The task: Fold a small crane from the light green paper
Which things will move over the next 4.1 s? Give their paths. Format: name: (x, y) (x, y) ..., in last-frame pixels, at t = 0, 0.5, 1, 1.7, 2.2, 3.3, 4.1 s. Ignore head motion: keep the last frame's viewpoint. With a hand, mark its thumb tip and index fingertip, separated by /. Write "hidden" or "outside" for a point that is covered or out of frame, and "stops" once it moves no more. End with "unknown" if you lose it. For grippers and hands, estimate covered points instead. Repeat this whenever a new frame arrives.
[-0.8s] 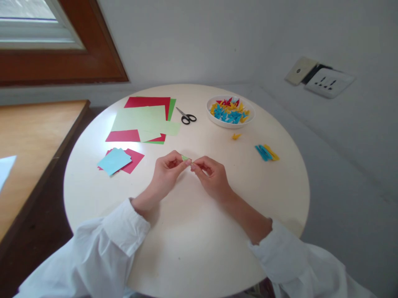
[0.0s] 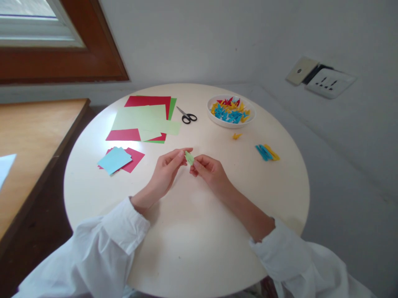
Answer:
small light green folded paper: (190, 159) (192, 162) (193, 161) (194, 166) (192, 170) (194, 168) (195, 165)
left hand: (187, 154)/(193, 153) (195, 162)/(198, 165) (195, 160)/(194, 167) (196, 163)/(191, 172) (197, 166)/(192, 174) (196, 163)/(194, 172) (198, 167)/(197, 170)
right hand: (192, 162)/(192, 168) (192, 164)/(191, 171) (197, 163)/(198, 155) (195, 168)/(198, 162) (192, 171)/(199, 168) (196, 166)/(201, 163) (198, 164)/(202, 162)

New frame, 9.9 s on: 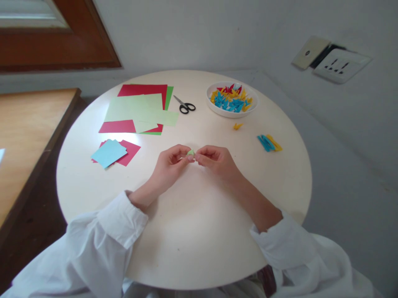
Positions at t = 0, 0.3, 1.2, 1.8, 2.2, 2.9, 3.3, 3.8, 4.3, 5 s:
left hand: (197, 156)/(192, 158) (195, 156)/(192, 158) (196, 154)/(191, 158) (196, 153)/(192, 157) (195, 152)/(191, 156) (195, 152)/(191, 159) (192, 153)/(190, 156) (192, 153)/(191, 158) (190, 152)/(191, 155) (189, 151)/(187, 159)
right hand: (195, 157)/(197, 161) (195, 157)/(196, 162) (197, 157)/(197, 159) (198, 156)/(198, 162) (196, 157)/(197, 164) (198, 156)/(199, 163) (194, 158)/(195, 161) (191, 158)/(193, 164) stops

